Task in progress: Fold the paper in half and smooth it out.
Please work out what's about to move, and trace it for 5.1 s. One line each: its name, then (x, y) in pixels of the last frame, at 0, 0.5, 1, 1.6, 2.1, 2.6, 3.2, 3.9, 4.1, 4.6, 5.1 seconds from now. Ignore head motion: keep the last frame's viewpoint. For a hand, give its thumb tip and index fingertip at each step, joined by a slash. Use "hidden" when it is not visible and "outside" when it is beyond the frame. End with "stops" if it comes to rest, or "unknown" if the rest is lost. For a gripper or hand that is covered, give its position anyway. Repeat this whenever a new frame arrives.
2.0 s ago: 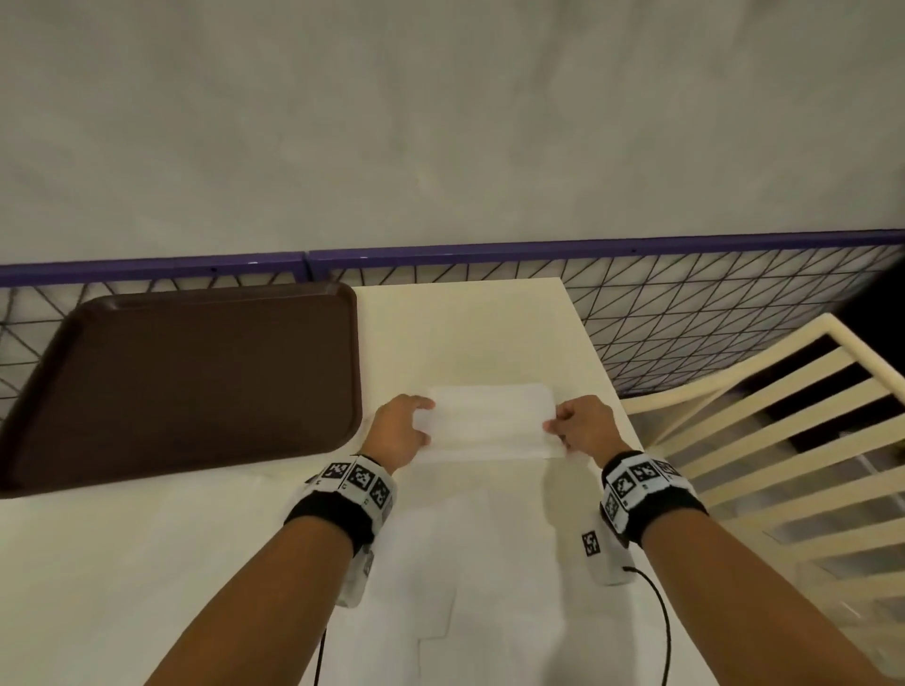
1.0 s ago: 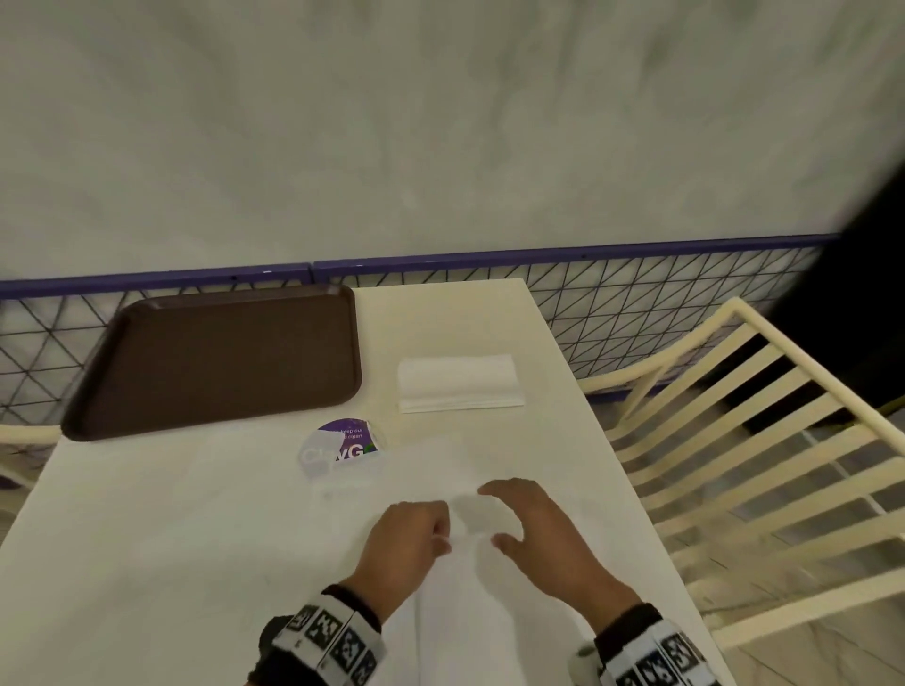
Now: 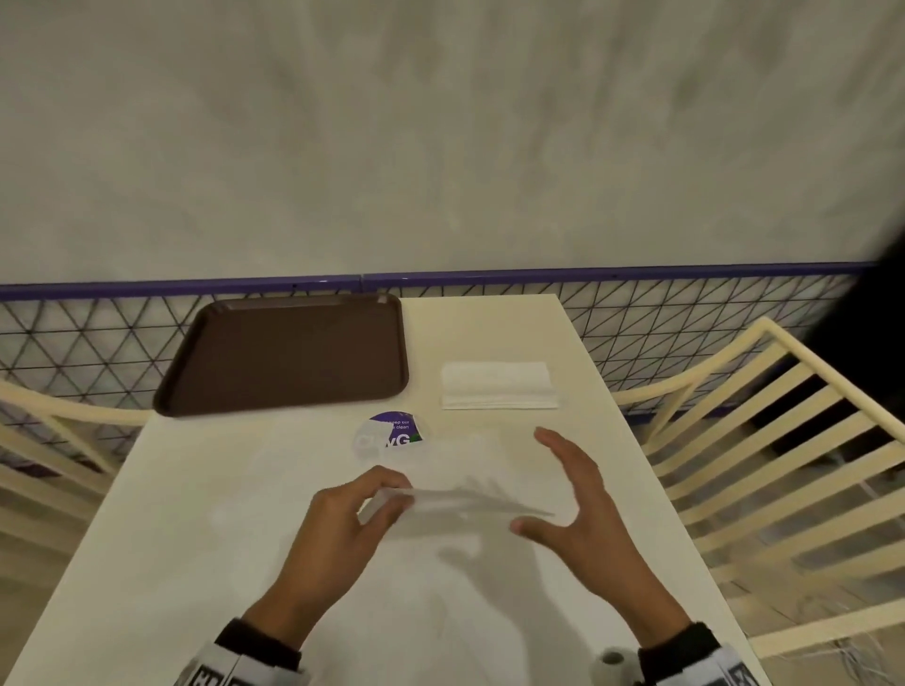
white paper sheet: (460, 506) (465, 525) (454, 602) (477, 592) (466, 604) (466, 604) (465, 562) (492, 380) (502, 324) (502, 370) (496, 383)
left hand: (411, 497)/(414, 495) (382, 507)/(373, 506) (362, 641)/(379, 636) (438, 621)/(445, 587) (443, 653)/(444, 588) (443, 575)/(447, 522) (422, 556)/(419, 552) (432, 354)/(420, 344) (439, 305)/(451, 299) (457, 378)/(462, 353) (505, 394)/(499, 377)
right hand: (508, 521)/(528, 437) (520, 486)/(519, 484) (507, 646)/(509, 625) (508, 579)/(541, 586) (470, 653)/(463, 582) (526, 645)/(505, 583) (503, 595)/(510, 516) (536, 363)/(535, 361) (547, 305)/(544, 297) (541, 368)/(546, 375) (503, 382)/(498, 370)

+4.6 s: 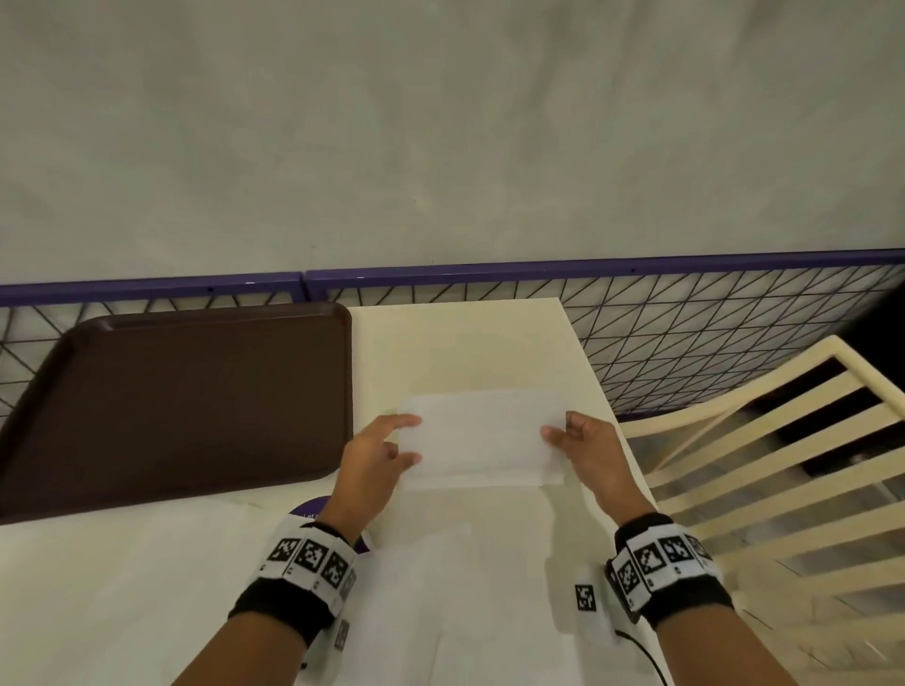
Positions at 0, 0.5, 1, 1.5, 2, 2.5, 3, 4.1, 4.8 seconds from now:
left hand: (417, 454)/(424, 421) (487, 485)/(480, 442) (426, 506)/(415, 468) outside outside outside outside outside outside/(368, 681)
right hand: (539, 431)/(547, 442) (483, 477)/(479, 432) (518, 473)/(517, 436) outside/(492, 604) outside outside outside outside outside

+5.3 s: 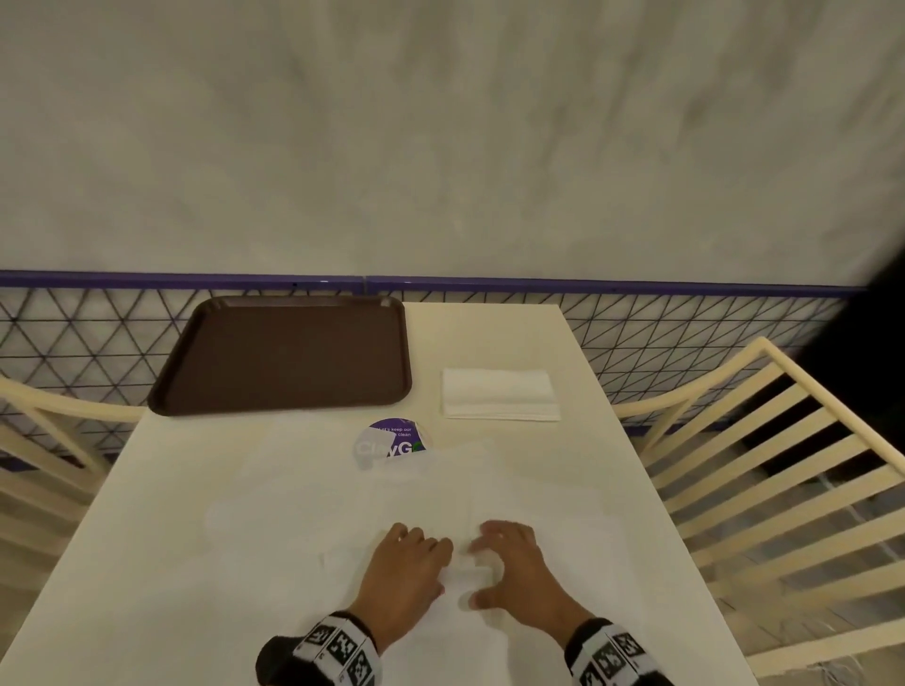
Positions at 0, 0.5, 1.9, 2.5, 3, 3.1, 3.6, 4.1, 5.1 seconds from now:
white paper sheet: (461, 580) (487, 384) (499, 394) stops
white paper sheet: hidden hidden (515, 561) (492, 505) (430, 575) (419, 614) (415, 581) (440, 593) (440, 593)
left hand: (436, 655)/(438, 597) (423, 410)/(412, 391) (492, 526)/(498, 500) (431, 515)/(427, 503) (353, 611)/(369, 598) (350, 628)/(367, 627) (361, 600)/(354, 556) (425, 670)/(419, 586) (425, 574)/(424, 515)
right hand: (460, 607)/(462, 552) (532, 413)/(555, 422) (544, 510)/(531, 491) (520, 441)/(525, 447) (492, 611)/(488, 602) (489, 635)/(479, 628) (474, 570)/(502, 586) (441, 601)/(440, 559) (491, 624)/(478, 561)

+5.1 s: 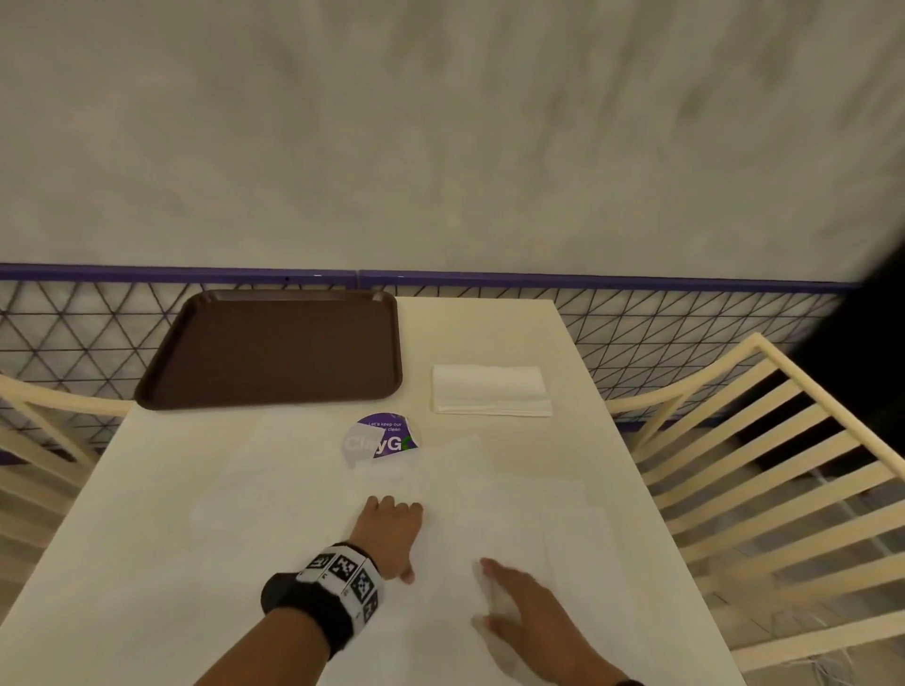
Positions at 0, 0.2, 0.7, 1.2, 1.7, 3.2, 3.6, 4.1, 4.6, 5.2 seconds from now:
white paper sheet: (445, 566) (450, 562) (477, 418) (491, 374) (491, 390) stops
white paper sheet: hidden hidden hidden hidden hidden (409, 581) (396, 618) (406, 596) stops
left hand: (412, 567)/(412, 509) (409, 565)/(412, 535) (416, 426)/(420, 414) (445, 387)/(434, 375) (477, 425)/(475, 418) (318, 599)/(325, 601) (312, 611)/(328, 600) (387, 617)/(395, 568) (364, 650)/(355, 613) (408, 569)/(401, 514)
right hand: (474, 618)/(464, 555) (472, 563)/(471, 497) (517, 427)/(526, 423) (525, 386)/(551, 384) (552, 405)/(555, 393) (465, 594)/(472, 575) (468, 596)/(463, 603) (427, 587)/(428, 541) (468, 611)/(469, 560) (458, 615)/(451, 567)

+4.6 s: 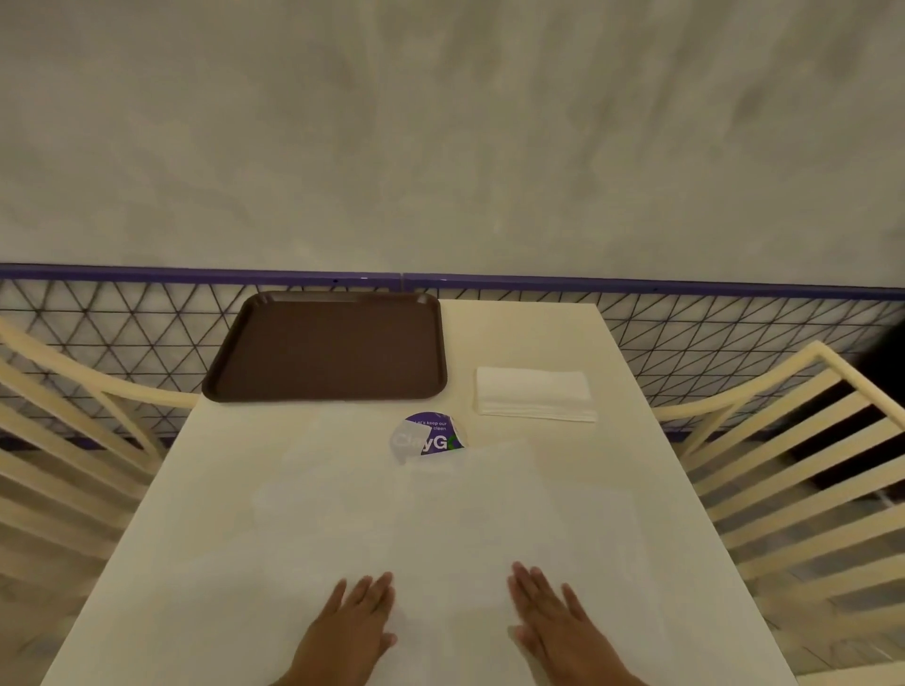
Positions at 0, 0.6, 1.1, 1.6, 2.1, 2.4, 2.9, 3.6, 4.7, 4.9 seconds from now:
white paper sheet: (450, 601) (450, 601) (505, 502) (542, 369) (533, 387) stops
white paper sheet: hidden hidden hidden hidden hidden hidden (555, 542) (482, 484) (451, 565) (470, 574)
left hand: (414, 641)/(403, 605) (456, 566)/(448, 511) (457, 515)/(458, 505) (488, 380)/(477, 366) (482, 398)/(486, 395) (524, 444)/(515, 427) (539, 510)/(544, 501) (414, 461)/(392, 478) (394, 557)/(383, 538) (455, 592)/(458, 577)
right hand: (515, 611)/(515, 561) (507, 613)/(501, 566) (528, 515)/(533, 510) (578, 388)/(599, 392) (579, 402)/(590, 403) (609, 420)/(601, 403) (548, 499)/(534, 455) (538, 449)/(539, 439) (507, 559)/(538, 566) (510, 560)/(538, 568)

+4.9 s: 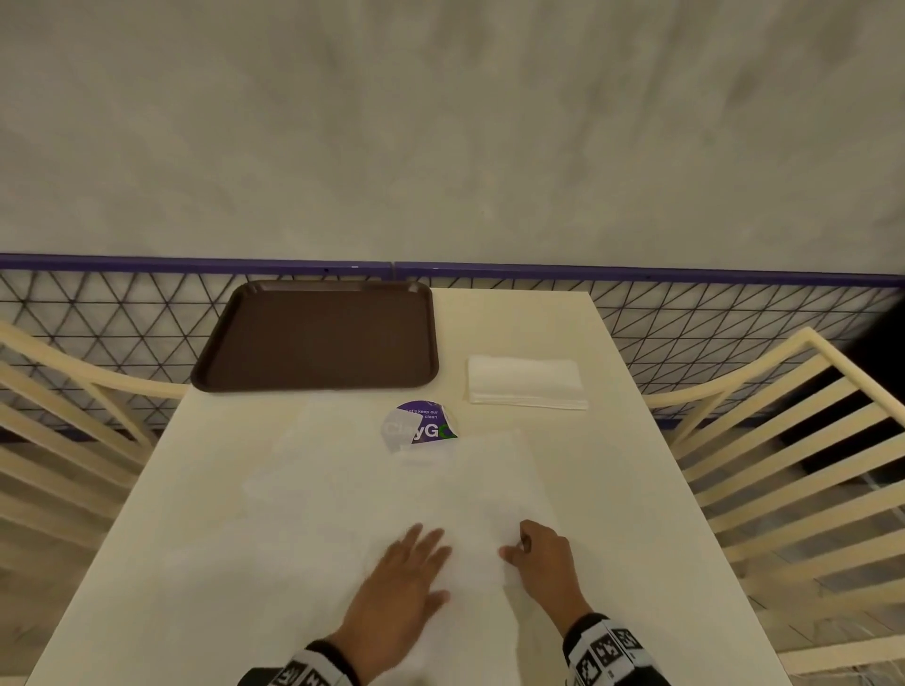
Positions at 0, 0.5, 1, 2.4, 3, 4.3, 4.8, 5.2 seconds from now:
white paper sheet: (460, 559) (449, 568) (449, 568) (524, 355) (526, 374) (536, 368) stops
white paper sheet: hidden hidden hidden hidden hidden (501, 475) (547, 468) (576, 492)
left hand: (445, 576)/(448, 562) (440, 586)/(441, 533) (394, 618)/(397, 572) (465, 367)/(459, 352) (478, 388)/(472, 371) (473, 373)/(450, 399) (444, 375)/(463, 391) (439, 422)/(447, 418)
right hand: (500, 545)/(528, 553) (444, 606)/(455, 552) (520, 594)/(527, 544) (569, 368)/(585, 375) (569, 388)/(584, 391) (582, 434)/(583, 446) (636, 415)/(626, 414) (597, 413)/(594, 421)

